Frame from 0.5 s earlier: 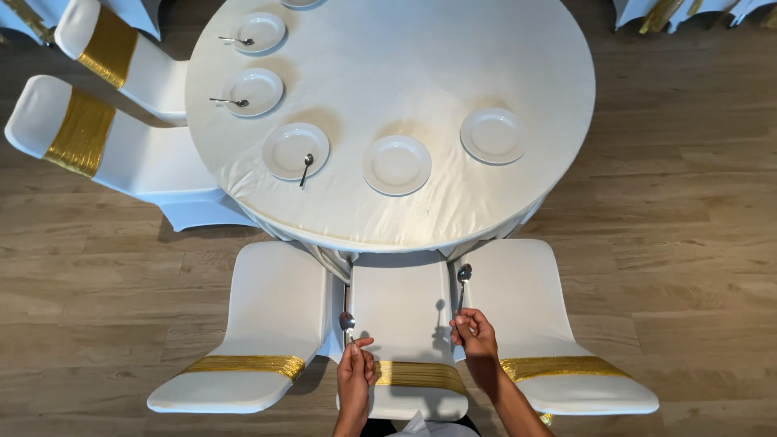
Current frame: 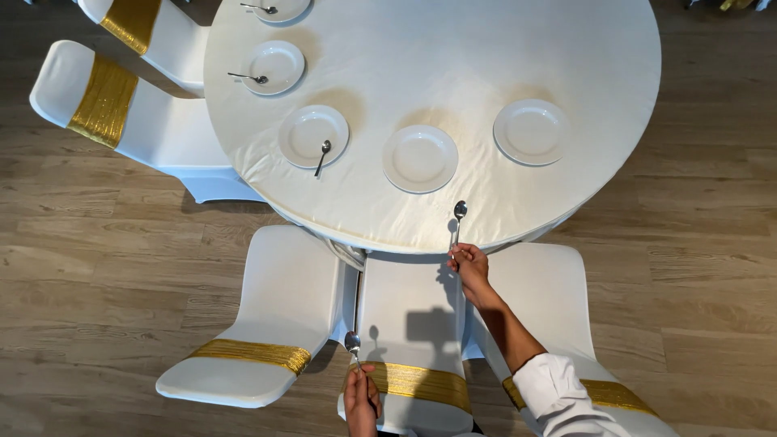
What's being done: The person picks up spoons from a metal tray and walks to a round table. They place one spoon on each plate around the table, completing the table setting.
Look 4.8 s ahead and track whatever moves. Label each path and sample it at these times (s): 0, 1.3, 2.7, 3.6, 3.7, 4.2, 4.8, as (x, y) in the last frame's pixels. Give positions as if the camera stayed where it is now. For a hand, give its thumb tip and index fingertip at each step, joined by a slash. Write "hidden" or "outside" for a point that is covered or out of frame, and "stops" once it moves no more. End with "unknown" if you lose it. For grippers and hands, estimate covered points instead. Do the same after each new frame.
small metal spoon: (459, 222) (434, 173) stops
small metal spoon: (354, 353) (327, 369) (335, 359) (403, 358) (410, 370) outside outside
left hand: (361, 372)/(373, 368) (331, 383)/(344, 384) (339, 375)/(352, 374) (410, 374)/(422, 368) (421, 391)/(432, 386) outside outside
right hand: (454, 247)/(455, 246) (434, 192)/(431, 191) (408, 324)/(404, 323) (427, 402)/(418, 387) (430, 412)/(425, 408) outside outside

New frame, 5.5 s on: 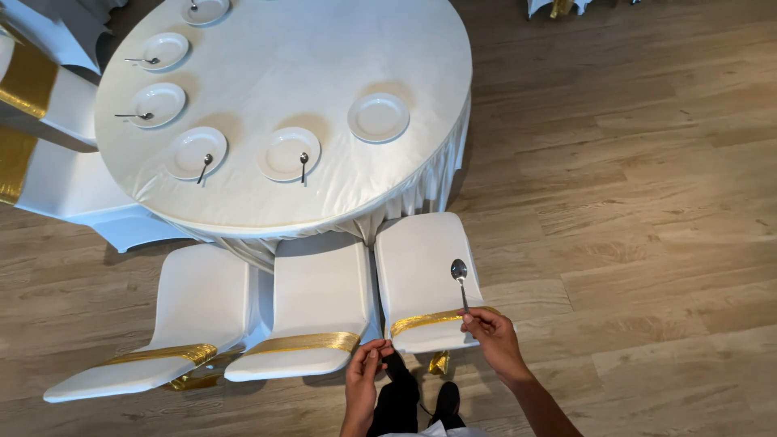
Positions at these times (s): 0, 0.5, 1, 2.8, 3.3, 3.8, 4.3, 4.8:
small metal spoon: (461, 284) (444, 234) (440, 173) (394, 123) (393, 121) (387, 124) stops
left hand: (374, 350)/(384, 342) (361, 283)/(368, 282) (354, 291)/(361, 287) unknown
right hand: (465, 317)/(459, 313) (445, 268)/(441, 264) (441, 202)/(438, 201) (398, 141)/(401, 145) (398, 139)/(401, 144) (430, 191)/(433, 189) (425, 215)/(425, 210) (312, 343)/(307, 342)

